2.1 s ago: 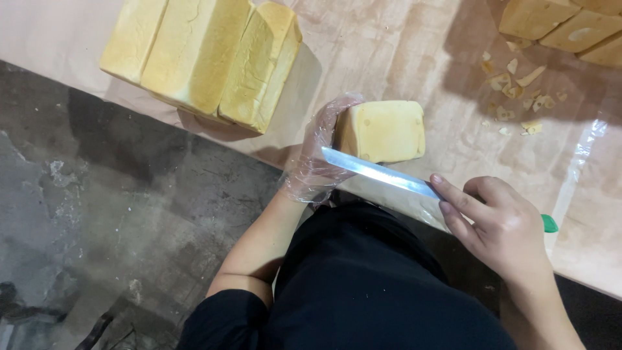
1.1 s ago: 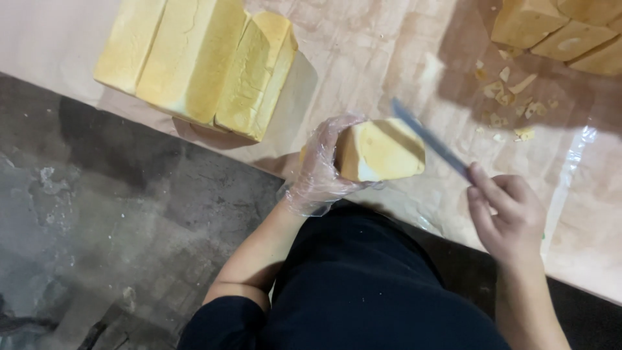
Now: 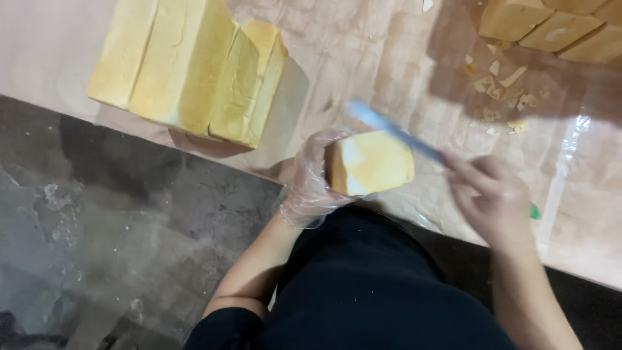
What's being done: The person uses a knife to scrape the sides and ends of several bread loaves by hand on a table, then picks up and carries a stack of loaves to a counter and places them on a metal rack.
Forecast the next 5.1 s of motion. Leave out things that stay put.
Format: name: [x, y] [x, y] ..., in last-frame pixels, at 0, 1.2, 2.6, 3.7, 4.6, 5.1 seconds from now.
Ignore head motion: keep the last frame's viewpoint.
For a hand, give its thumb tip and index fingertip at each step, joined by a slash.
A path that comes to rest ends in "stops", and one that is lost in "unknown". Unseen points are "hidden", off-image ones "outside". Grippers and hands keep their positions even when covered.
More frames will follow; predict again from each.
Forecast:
long knife with green handle: [437, 157] [408, 164] [417, 91] [467, 169] [469, 196] [507, 175]
golden bread loaf: [369, 163] [351, 174] [354, 135] [416, 165] [402, 153] [394, 153]
left hand: [377, 194]/[346, 133] [352, 206]/[328, 143] [309, 134]/[319, 111] [407, 203]/[394, 124] [396, 192]/[379, 120] [387, 192]/[373, 116]
right hand: [449, 174]/[445, 152] [428, 184]/[422, 165] [388, 139]/[386, 113] [479, 180]/[474, 161] [484, 207]/[484, 193] [506, 184]/[514, 167]

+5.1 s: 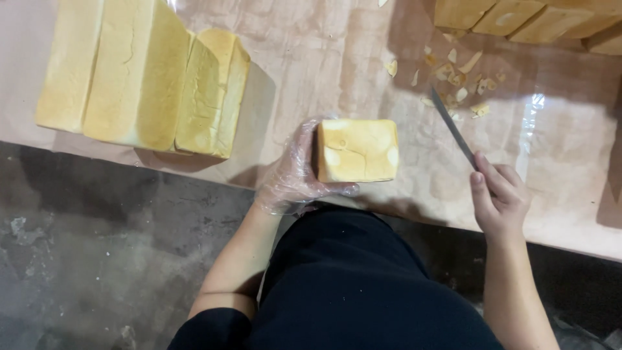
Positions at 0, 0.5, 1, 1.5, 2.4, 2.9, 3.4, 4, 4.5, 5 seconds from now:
long knife with green handle: [471, 158] [356, 134] [437, 114] [438, 76] [412, 190] [406, 103] [407, 112] [401, 113] [408, 118] [408, 118]
golden bread loaf: [357, 151] [377, 154] [341, 150] [326, 148] [329, 149] [327, 146] [313, 151] [310, 150] [172, 79] [185, 85]
left hand: [357, 189]/[334, 116] [387, 192]/[370, 115] [324, 204]/[317, 132] [349, 225]/[351, 205] [338, 196]/[322, 158] [272, 160]/[271, 153] [301, 209]/[247, 162] [302, 200]/[251, 163] [196, 157]/[175, 138] [214, 172]/[125, 152]
right hand: [472, 166]/[476, 150] [387, 148]/[391, 139] [424, 139]/[424, 130] [431, 90]/[427, 81] [411, 201]/[401, 182] [383, 130]/[385, 114] [396, 130]/[396, 114] [361, 143]/[361, 110] [182, 95]/[211, 44] [307, 147]/[303, 118]

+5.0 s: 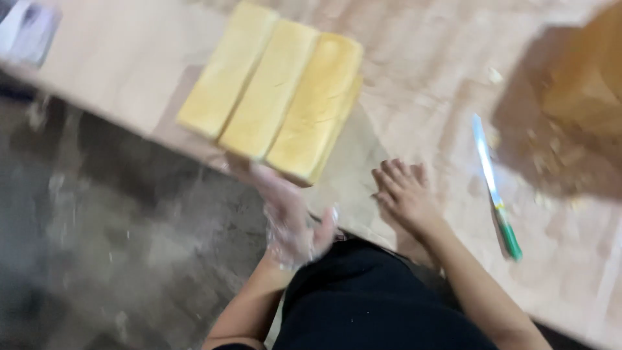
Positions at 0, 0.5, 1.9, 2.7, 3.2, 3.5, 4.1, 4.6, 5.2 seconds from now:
long knife with green handle: [494, 190] [494, 190] [532, 247] [519, 264] [542, 237] [525, 265] [513, 272] [517, 268] [559, 198]
golden bread loaf: hidden outside [418, 226] [487, 236] [464, 229] [455, 223] [478, 219] [476, 216] [457, 202]
left hand: [331, 209]/[275, 180] [399, 239]/[404, 199] [430, 259]/[450, 208] [477, 271]/[466, 201] [457, 264]/[435, 194] [452, 256]/[429, 189] [468, 245]/[450, 190] [467, 248]/[451, 186] [449, 221]/[413, 163]
right hand: [381, 191]/[382, 163] outside [524, 254]/[529, 229] [539, 286]/[539, 265] [555, 255]/[558, 243] [534, 278]/[536, 261] [533, 288]/[535, 272] [538, 283]/[539, 270] [507, 248]/[504, 217]

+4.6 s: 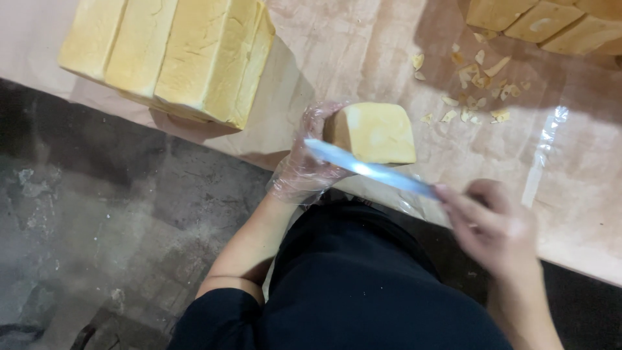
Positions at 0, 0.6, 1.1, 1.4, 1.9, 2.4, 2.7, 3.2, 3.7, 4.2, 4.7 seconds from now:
long knife with green handle: [423, 189] [453, 109] [451, 170] [452, 168] [455, 195] [473, 188] [549, 178] [469, 138] [505, 157] [464, 88] [481, 106]
golden bread loaf: [371, 134] [360, 122] [411, 162] [420, 157] [420, 153] [402, 151] [393, 140] [384, 120] [381, 121] [361, 123] [342, 119]
left hand: [368, 170]/[342, 104] [338, 139]/[323, 89] [396, 202]/[403, 126] [408, 196]/[414, 121] [410, 194]/[409, 117] [394, 189]/[391, 114] [386, 172]/[388, 82] [348, 172]/[345, 122] [354, 174]/[320, 111] [328, 150]/[310, 124] [339, 190]/[318, 141]
right hand: [445, 203]/[442, 189] [408, 168]/[406, 136] [471, 190]/[470, 152] [471, 192]/[469, 167] [471, 207]/[471, 186] [493, 204]/[495, 190] [541, 198]/[549, 186] [457, 152]/[463, 132] [499, 175]/[507, 155] [442, 107]/[439, 95] [472, 113]/[473, 107]

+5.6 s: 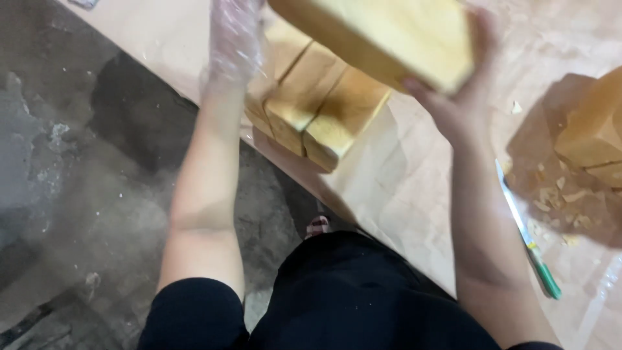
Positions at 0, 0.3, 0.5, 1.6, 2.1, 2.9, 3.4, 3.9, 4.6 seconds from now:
long knife with green handle: [525, 233] [525, 233] [525, 233] [525, 233] [528, 224] [522, 237] [603, 291] [581, 334] outside
golden bread loaf: [379, 34] [354, 24] [349, 51] stops
golden bread loaf: hidden hidden hidden hidden [467, 241] [579, 303] [586, 298] [604, 304] [583, 294]
left hand: [294, 75]/[279, 27] [290, 84]/[276, 48] [298, 88]/[289, 54] [515, 272]/[520, 220] [492, 281]/[532, 243] [554, 329]/[572, 261] [568, 330]/[581, 257] [582, 337]/[603, 265] [561, 324]/[580, 255]
right hand: [407, 88]/[480, 26] [386, 58]/outside [420, 82]/[466, 29] unknown

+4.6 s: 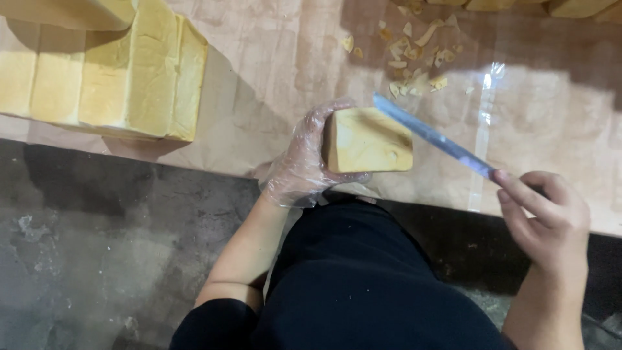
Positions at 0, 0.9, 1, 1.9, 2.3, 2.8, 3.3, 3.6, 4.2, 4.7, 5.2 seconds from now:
long knife with green handle: [481, 168] [414, 91] [426, 89] [414, 150] [444, 155] [459, 179] [528, 166] [478, 130] [387, 122] [365, 174] [363, 186]
golden bread loaf: [369, 140] [332, 122] [341, 128] [374, 130] [367, 129] [367, 124] [361, 124] [319, 136] [301, 139] [291, 141] [292, 141]
left hand: [368, 177]/[348, 105] [319, 120]/[296, 90] [315, 152]/[301, 93] [370, 172]/[347, 94] [366, 168]/[347, 97] [370, 162]/[338, 98] [367, 161]/[338, 100] [343, 114]/[333, 61] [284, 194]/[233, 144] [282, 202]/[268, 184] [291, 206]/[271, 183]
right hand: [495, 188]/[492, 170] [396, 155]/[392, 134] [395, 150]/[388, 126] [450, 165]/[445, 144] [460, 172]/[459, 151] [494, 192]/[492, 171] [542, 191]/[541, 173] [478, 165]/[474, 146] [398, 143]/[390, 139] [385, 180]/[370, 164] [383, 192]/[359, 175]

